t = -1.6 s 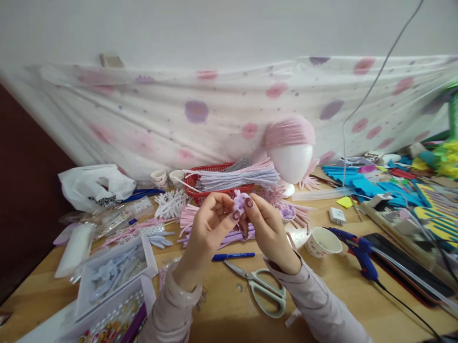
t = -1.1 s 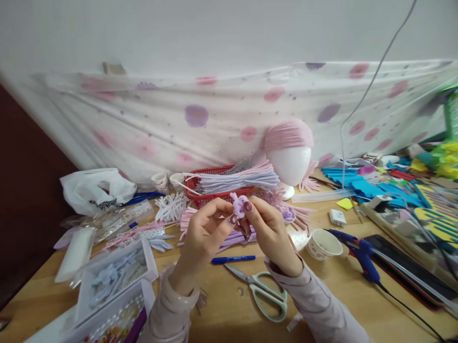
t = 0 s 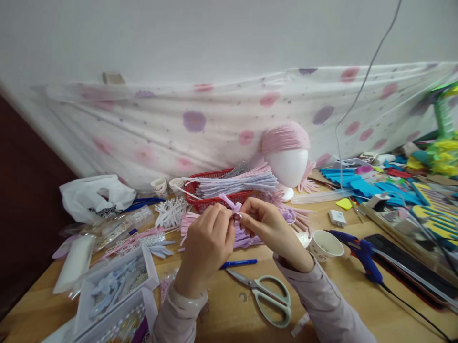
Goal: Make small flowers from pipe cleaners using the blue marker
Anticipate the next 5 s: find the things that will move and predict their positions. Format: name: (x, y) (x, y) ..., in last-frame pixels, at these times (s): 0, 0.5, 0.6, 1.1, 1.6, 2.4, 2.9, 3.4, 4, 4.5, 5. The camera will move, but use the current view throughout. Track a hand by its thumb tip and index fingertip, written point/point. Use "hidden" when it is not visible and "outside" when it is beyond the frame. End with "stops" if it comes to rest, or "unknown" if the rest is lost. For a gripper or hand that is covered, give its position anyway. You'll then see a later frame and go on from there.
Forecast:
small purple pipe cleaner flower: (235, 209) (236, 208) (236, 209) (235, 212) (235, 212) (238, 220) (238, 217) (241, 217) (243, 222) (245, 225) (242, 214)
left hand: (229, 220)/(234, 221) (228, 218)/(234, 219) (228, 219)/(234, 220) (231, 222)/(226, 236) (230, 217)/(229, 231) (230, 211)/(230, 226) (231, 215)/(231, 231) (234, 215)/(236, 236) (245, 223)/(245, 234) (231, 216)/(238, 231) (239, 219)/(238, 236)
right hand: (236, 216)/(242, 220) (235, 214)/(241, 216) (235, 215)/(240, 218) (235, 220)/(237, 222) (236, 217)/(241, 221) (234, 228)/(250, 248) (244, 216)/(255, 235) (247, 209)/(257, 229) (247, 212)/(257, 234) (251, 206)/(257, 229) (245, 212)/(255, 235)

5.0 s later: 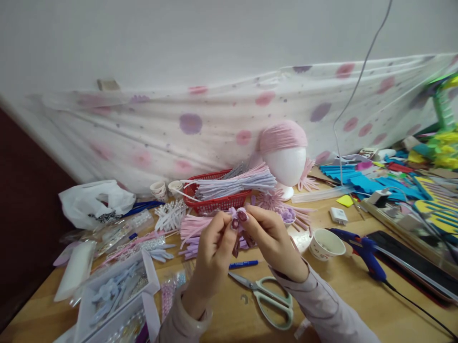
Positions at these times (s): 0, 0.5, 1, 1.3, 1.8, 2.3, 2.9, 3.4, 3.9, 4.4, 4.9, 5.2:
small purple pipe cleaner flower: (238, 216) (238, 237) (235, 229) (232, 224) (233, 226) (233, 215) (228, 214) (227, 220) (224, 225) (210, 246) (215, 287) outside
left hand: (235, 222)/(235, 239) (233, 220)/(236, 252) (231, 220)/(230, 228) (224, 218)/(224, 226) (228, 219)/(225, 226) (230, 213)/(232, 229) (223, 210)/(221, 230) (220, 217)/(227, 233) (224, 226)/(223, 219) (209, 238)/(211, 236) (215, 293)/(217, 282) outside
right hand: (240, 214)/(252, 237) (236, 233)/(250, 250) (236, 222)/(246, 240) (239, 219)/(244, 236) (236, 218)/(240, 235) (238, 209)/(248, 229) (235, 215)/(236, 232) (235, 215)/(237, 235) (236, 228)/(227, 246) (235, 250)/(220, 249) (231, 292)/(227, 297) outside

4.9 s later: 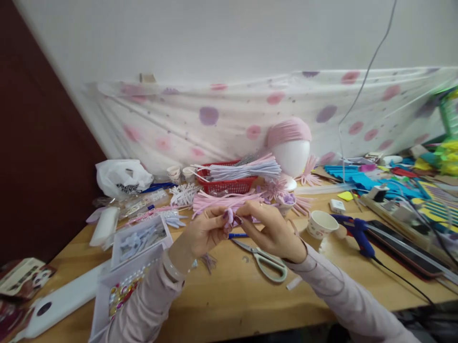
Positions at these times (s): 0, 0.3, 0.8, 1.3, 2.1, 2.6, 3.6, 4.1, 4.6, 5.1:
small purple pipe cleaner flower: (230, 217) (240, 271) (239, 264) (238, 273) (237, 269) (237, 262) (243, 254) (230, 238) (226, 236) (232, 247)
scissors with pale green handles: (263, 259) (263, 259) (263, 259) (263, 259) (263, 259) (263, 259) (263, 259) (263, 259) (263, 256) (273, 266)
left hand: (230, 217)/(230, 218) (244, 275)/(244, 272) (241, 266)/(239, 263) (239, 274)/(236, 271) (239, 269)/(235, 267) (238, 259)/(236, 258) (241, 258)/(239, 258) (229, 241)/(226, 240) (223, 241)/(222, 237) (224, 253)/(229, 251)
right hand: (241, 220)/(238, 225) (247, 268)/(247, 267) (249, 260)/(238, 257) (248, 277)/(252, 291) (244, 262)/(238, 267) (249, 262)/(240, 265) (245, 254)/(251, 264) (257, 243)/(263, 249) (272, 262)/(277, 264) (277, 299)/(271, 264)

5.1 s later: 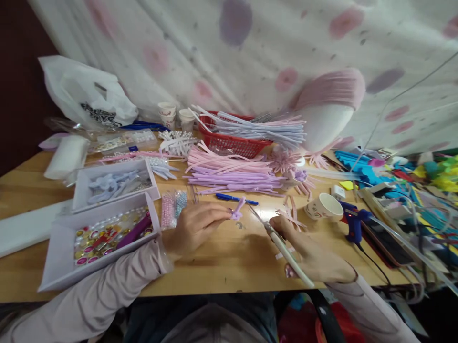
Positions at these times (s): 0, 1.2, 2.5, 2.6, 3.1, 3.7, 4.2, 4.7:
small purple pipe cleaner flower: (237, 213) (236, 217) (244, 210) (244, 207) (249, 188) (248, 201) stops
scissors with pale green handles: (276, 239) (246, 229) (258, 232) stops
left hand: (225, 219)/(232, 218) (224, 226)/(234, 227) (242, 211)/(238, 204) (244, 208)/(238, 201) (248, 188)/(242, 186) (247, 198)/(244, 201) (242, 194)/(242, 202) (248, 199)/(242, 205)
right hand: (275, 272)/(272, 236) (247, 243)/(254, 229) (246, 207)/(251, 219) (249, 205)/(253, 216) (260, 185)/(255, 202) (254, 198)/(255, 210) (251, 197)/(252, 211) (249, 197)/(252, 213)

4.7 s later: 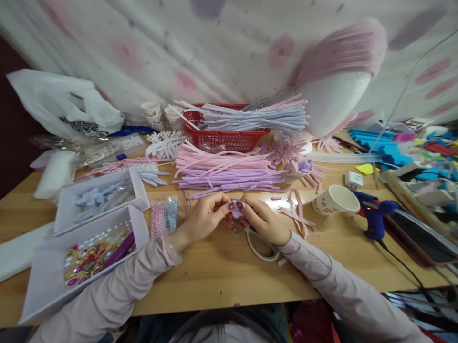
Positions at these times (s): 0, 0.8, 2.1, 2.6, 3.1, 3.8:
small purple pipe cleaner flower: (236, 209) (238, 206) (236, 210) (237, 212) (314, 164) hidden
right hand: (240, 202)/(246, 219) (247, 198)/(245, 219) (239, 206)/(241, 212) (239, 208)/(241, 213) (317, 165)/(316, 168) (309, 169)/(305, 172)

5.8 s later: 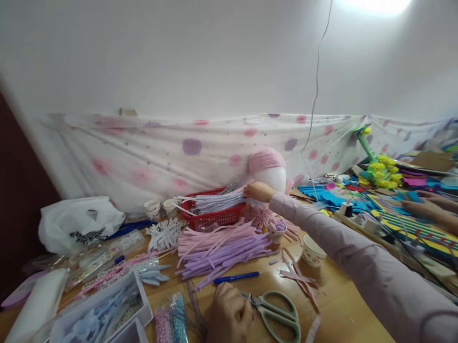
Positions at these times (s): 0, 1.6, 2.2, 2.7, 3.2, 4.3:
a few pale blue pipe cleaners: hidden (259, 162) (222, 201) (222, 200) (238, 176) (222, 255)
left hand: (246, 297)/(245, 321) (237, 201)/(236, 194) (237, 201)/(238, 195) (236, 202)/(237, 195) (235, 202)/(235, 195) (229, 279)/(231, 283)

